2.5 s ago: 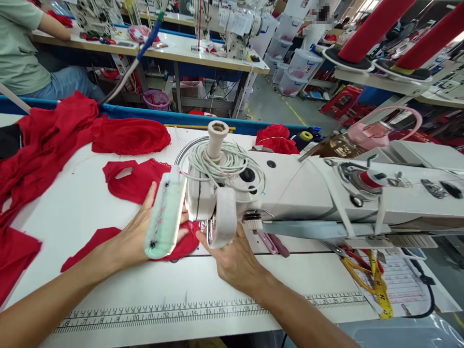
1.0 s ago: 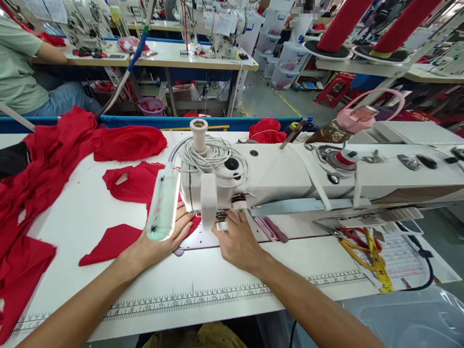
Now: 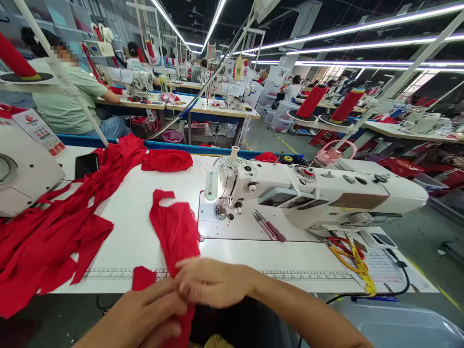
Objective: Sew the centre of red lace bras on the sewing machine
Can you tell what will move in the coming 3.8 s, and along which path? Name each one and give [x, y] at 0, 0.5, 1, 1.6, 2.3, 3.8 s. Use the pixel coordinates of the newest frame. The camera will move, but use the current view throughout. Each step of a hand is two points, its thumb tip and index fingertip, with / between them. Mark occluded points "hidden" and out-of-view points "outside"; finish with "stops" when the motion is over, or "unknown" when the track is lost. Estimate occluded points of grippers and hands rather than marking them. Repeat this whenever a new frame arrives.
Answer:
red lace bra: [178, 253] [195, 266] [212, 242] [211, 237] [212, 244] [213, 243]
left hand: [166, 315]/[175, 306] [108, 250]/[143, 240] [187, 253]/[208, 246] [203, 246]/[206, 225] [208, 258]/[207, 227] [209, 252]/[209, 228]
right hand: [177, 293]/[185, 312] [270, 268]/[261, 261] [243, 255]/[220, 250] [225, 247]/[217, 230] [217, 261]/[213, 233] [221, 250]/[216, 227]

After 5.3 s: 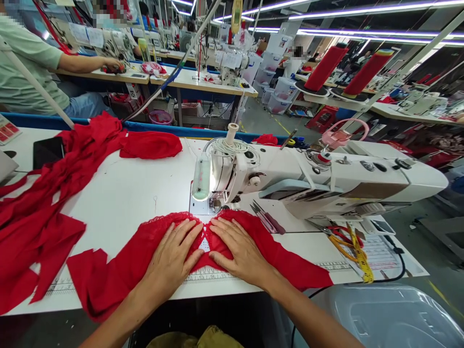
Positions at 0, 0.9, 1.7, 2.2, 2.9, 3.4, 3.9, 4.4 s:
left hand: [200, 247]/[203, 225] [199, 248]/[199, 222] [196, 245]/[205, 230] [198, 247]/[204, 231] [200, 252]/[199, 224] [191, 263]/[192, 233] [196, 265]/[192, 231] [192, 270]/[189, 235]
right hand: [212, 253]/[208, 226] [212, 254]/[208, 226] [212, 253]/[208, 224] [212, 252]/[207, 223] [211, 256]/[207, 227] [214, 258]/[207, 230] [208, 263]/[203, 234] [215, 263]/[206, 236]

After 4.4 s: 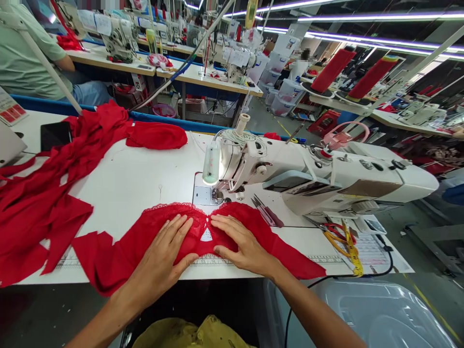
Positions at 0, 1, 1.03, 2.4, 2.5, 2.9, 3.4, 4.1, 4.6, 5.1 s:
left hand: [196, 253]/[194, 220] [181, 248]/[187, 228] [179, 251]/[187, 231] [187, 271]/[186, 253] [187, 270]/[186, 255] [190, 272]/[188, 252] [191, 241]/[205, 231] [191, 253]/[202, 218] [194, 256]/[202, 219] [194, 256]/[202, 219]
right hand: [217, 248]/[210, 223] [220, 239]/[209, 223] [220, 239]/[209, 224] [193, 233]/[173, 235] [192, 232]/[174, 235] [189, 234]/[174, 237] [217, 243]/[206, 229] [222, 265]/[210, 216] [226, 264]/[214, 218] [227, 266]/[214, 219]

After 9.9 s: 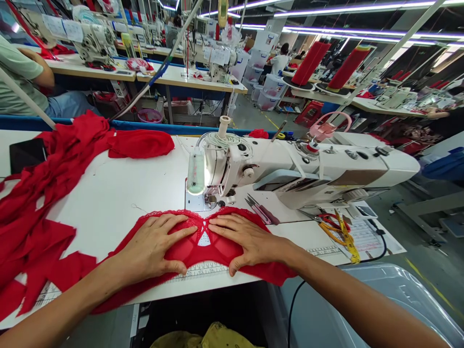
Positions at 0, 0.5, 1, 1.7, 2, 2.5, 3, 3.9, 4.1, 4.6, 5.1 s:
red lace bra: [204, 236] [205, 235] [204, 232] [205, 231] [205, 231] [203, 236] [202, 239] [201, 249] [212, 245] [212, 241] [214, 245]
pink-handled thread snips: [257, 211] [257, 211] [257, 211] [257, 211] [257, 211] [258, 204] [233, 231] [228, 231] [232, 220] [231, 221] [231, 235]
left hand: [188, 270]/[197, 228] [187, 269]/[196, 227] [202, 241]/[205, 229] [199, 240]/[205, 227] [198, 226]/[200, 216] [201, 227]/[195, 224] [206, 230]/[189, 233] [209, 242]/[190, 243] [216, 235]/[204, 241] [214, 231]/[205, 239] [215, 231]/[206, 238]
right hand: [226, 277]/[206, 227] [227, 275]/[207, 227] [210, 235]/[204, 229] [216, 232]/[206, 229] [267, 207]/[257, 202] [262, 208]/[257, 207] [215, 234]/[219, 213] [234, 232]/[224, 230] [239, 221]/[229, 215] [231, 219]/[225, 216] [215, 228]/[217, 235]

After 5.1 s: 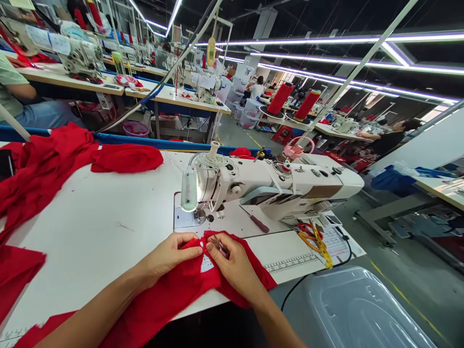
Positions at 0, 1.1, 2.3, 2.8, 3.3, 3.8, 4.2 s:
left hand: [207, 247]/[197, 254] [208, 245]/[196, 255] [207, 246]/[195, 255] [209, 250]/[193, 256] [206, 241]/[208, 242] [208, 242]/[208, 248] [208, 243]/[207, 250]
right hand: [206, 244]/[208, 251] [220, 258]/[217, 251] [214, 253]/[214, 249] [214, 237]/[218, 250] [209, 239]/[210, 245] [216, 256]/[215, 248] [215, 255]/[217, 248]

